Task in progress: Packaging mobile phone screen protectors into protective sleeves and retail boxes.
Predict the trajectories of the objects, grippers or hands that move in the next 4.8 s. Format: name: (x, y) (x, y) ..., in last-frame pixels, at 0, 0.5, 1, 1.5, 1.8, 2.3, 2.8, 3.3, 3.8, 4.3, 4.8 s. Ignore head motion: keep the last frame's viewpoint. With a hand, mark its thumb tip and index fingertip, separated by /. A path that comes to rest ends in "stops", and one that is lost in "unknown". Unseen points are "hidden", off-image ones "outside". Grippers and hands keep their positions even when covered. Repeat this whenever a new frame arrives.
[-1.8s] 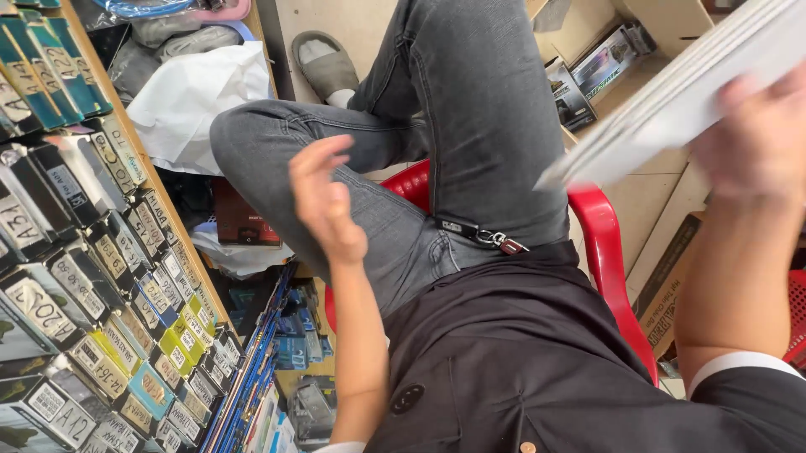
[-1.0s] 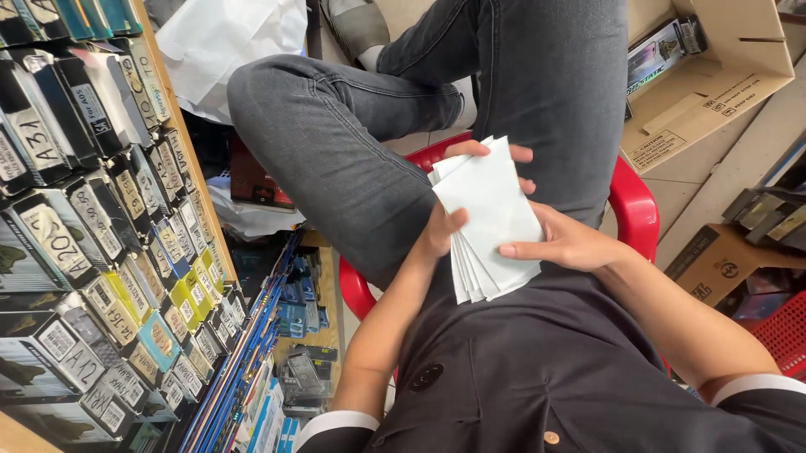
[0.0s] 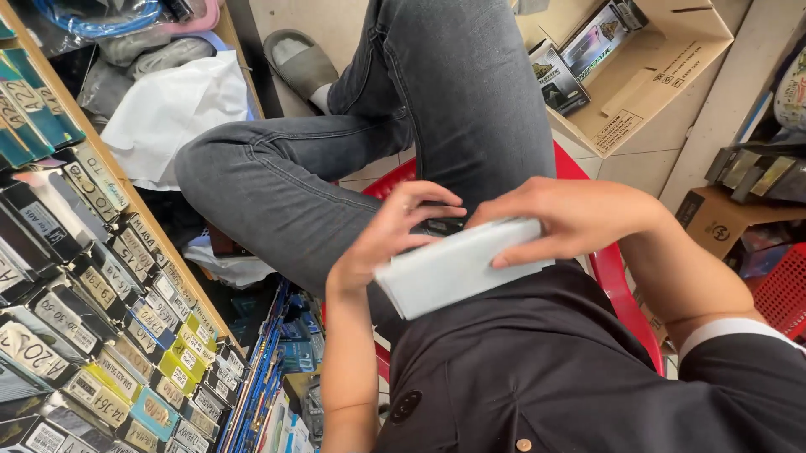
stack of white protector sleeves: (463, 267) (452, 249) (427, 243) (311, 222) (258, 234) (237, 224) (238, 223) (226, 233) (290, 157) hidden hidden
silver anti-static retail box: (558, 79) (558, 79) (557, 75) outside (438, 154) (421, 220) (417, 231) (416, 223) (383, 182) (358, 169) (361, 180)
left hand: (387, 250)/(444, 192) (469, 258)/(496, 170) (415, 223)/(421, 175) (258, 209)/(256, 170) (177, 241)/(154, 199) (177, 226)/(155, 197) (177, 224)/(158, 191) (186, 233)/(153, 196) (258, 212)/(296, 150) (267, 183)/(278, 151) (288, 204)/(286, 183)
right hand: (493, 262)/(461, 245) (577, 12)/(578, 11) (544, 84)/(556, 73) outside (437, 130)/(416, 95) (376, 207)/(351, 181) (364, 211)/(345, 189) (368, 206)/(351, 185) (362, 156)/(338, 128) (373, 148)/(351, 104) (383, 150)/(357, 102)

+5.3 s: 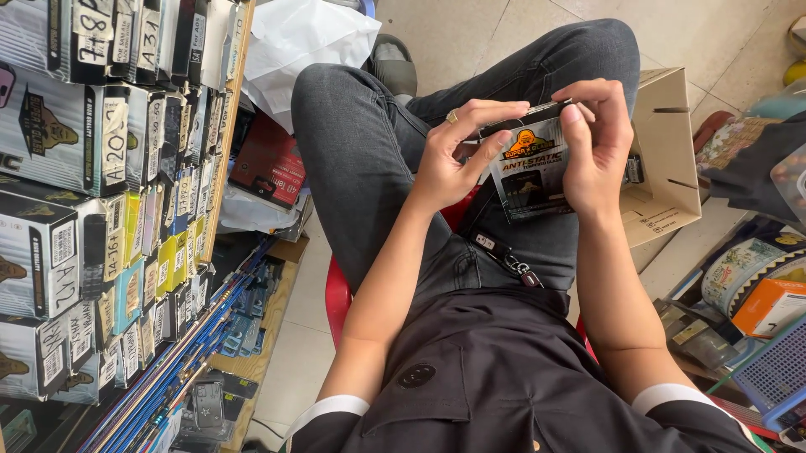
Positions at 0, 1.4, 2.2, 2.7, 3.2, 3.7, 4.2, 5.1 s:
silver anti-static retail box: (531, 159) (426, 184) outside (107, 444) (109, 448) (72, 412) hidden hidden
black Super Glass retail box: (633, 169) hidden hidden hidden hidden hidden hidden (588, 183)
left hand: (508, 134)/(521, 113) (376, 185)/(358, 144) outside outside outside (98, 432)/(142, 382) (187, 340)/(261, 325) (409, 205)/(403, 230)
right hand: (568, 107)/(560, 103) (480, 175)/(468, 133) (364, 191)/(336, 191) (367, 184)/(334, 183) (367, 190)/(333, 187) (369, 196)/(334, 192) (698, 67)/(662, 66) (575, 167)/(600, 203)

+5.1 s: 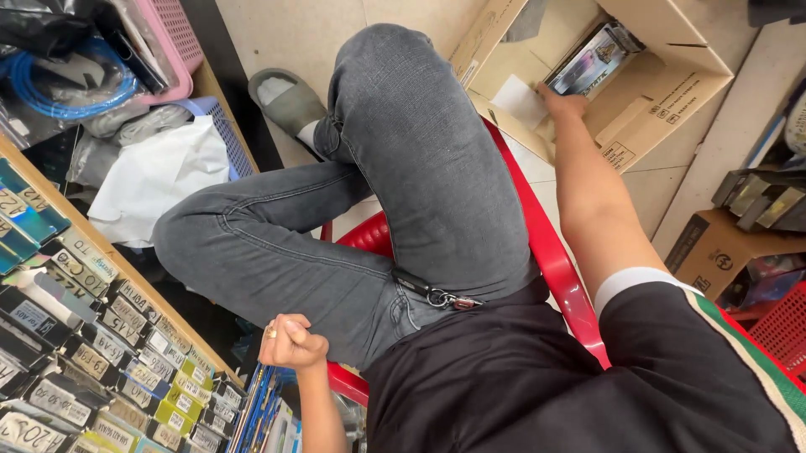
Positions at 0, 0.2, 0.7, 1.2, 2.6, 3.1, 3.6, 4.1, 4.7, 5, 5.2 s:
black Super Glass retail box: (588, 63) (586, 62) (593, 104) (575, 139) (577, 129) (591, 152) (607, 126) hidden hidden hidden hidden
thin bunch of translucent white protector sleeves: hidden hidden (620, 63) (542, 83) (548, 67) (537, 84) (601, 31) (507, 318) (162, 441) outside outside
left hand: (284, 325)/(309, 326) (286, 326)/(308, 326) (281, 310)/(311, 316) (300, 278)/(323, 276) (559, 76)/(547, 83) (533, 88)/(541, 80) (590, 81)/(594, 80) (453, 325)/(479, 320) outside outside outside
right hand: (537, 82)/(592, 102) (545, 84)/(573, 99) (577, 128)/(578, 142) (586, 157)/(577, 160) (576, 165)/(596, 167) (599, 192)/(617, 173) (582, 148)/(618, 128) (559, 122)/(591, 87) outside/(155, 350) outside outside

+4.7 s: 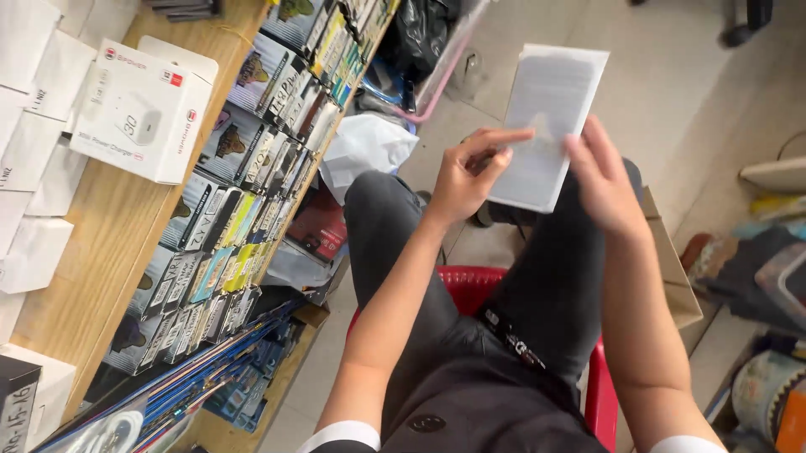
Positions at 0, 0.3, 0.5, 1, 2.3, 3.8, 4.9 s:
thin bunch of translucent white protector sleeves: (547, 126) (528, 32) (506, 52) (508, 77) (511, 76) (504, 96) (497, 94)
black screen protector with gold logo: hidden hidden hidden hidden hidden (557, 37) (532, 18)
left hand: (511, 149)/(527, 130) (503, 46)/outside (495, 37)/(517, 40) (530, 44)/(502, 64) (508, 63)/(504, 64) (511, 61)/(506, 91) (488, 66)/(491, 81)
right hand: (572, 135)/(561, 104) (531, 36)/(529, 28) (508, 50)/(511, 51) (527, 50)/(537, 29) (546, 42)/(567, 24) (593, 13)/(583, 20) (562, 20)/outside

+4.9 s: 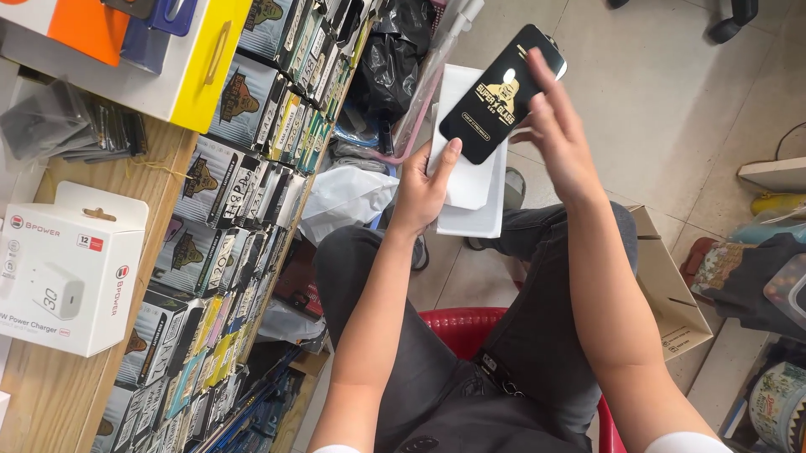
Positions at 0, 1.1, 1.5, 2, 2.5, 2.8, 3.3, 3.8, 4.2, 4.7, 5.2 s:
left hand: (458, 148)/(464, 157) (467, 138)/(471, 162) (464, 146)/(471, 151) (449, 142)/(458, 140) (448, 141)/(457, 134) (463, 151)/(471, 157) (467, 141)/(469, 167) (471, 142)/(474, 166) (465, 142)/(469, 162) (454, 146)/(463, 142) (454, 146)/(462, 149)
right hand: (534, 101)/(527, 61) (487, 133)/(479, 91) (503, 127)/(482, 103) (487, 153)/(471, 107) (513, 124)/(490, 102) (541, 92)/(571, 38) (499, 131)/(482, 105) (497, 125)/(494, 80) (487, 140)/(464, 130) (498, 131)/(493, 86) (524, 108)/(513, 75)

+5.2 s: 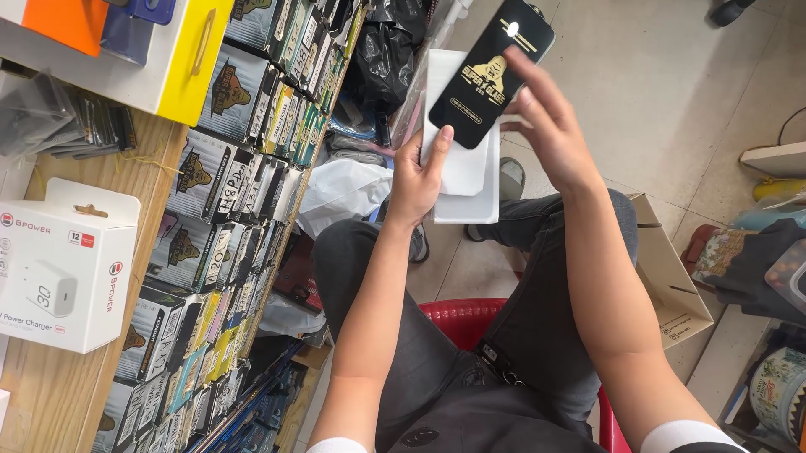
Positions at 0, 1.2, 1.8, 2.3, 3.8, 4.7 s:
black screen protector with gold logo: (491, 73) (506, 86) (508, 86) (500, 83) (499, 81) (511, 87)
left hand: (449, 135)/(457, 138) (469, 131)/(471, 158) (461, 140)/(467, 145) (455, 139)/(462, 145) (463, 127)/(466, 155) (464, 140)/(469, 149)
right hand: (519, 94)/(508, 60) (536, 81)/(561, 24) (504, 106)/(486, 81) (475, 141)/(451, 115) (539, 79)/(559, 28) (513, 96)/(515, 48)

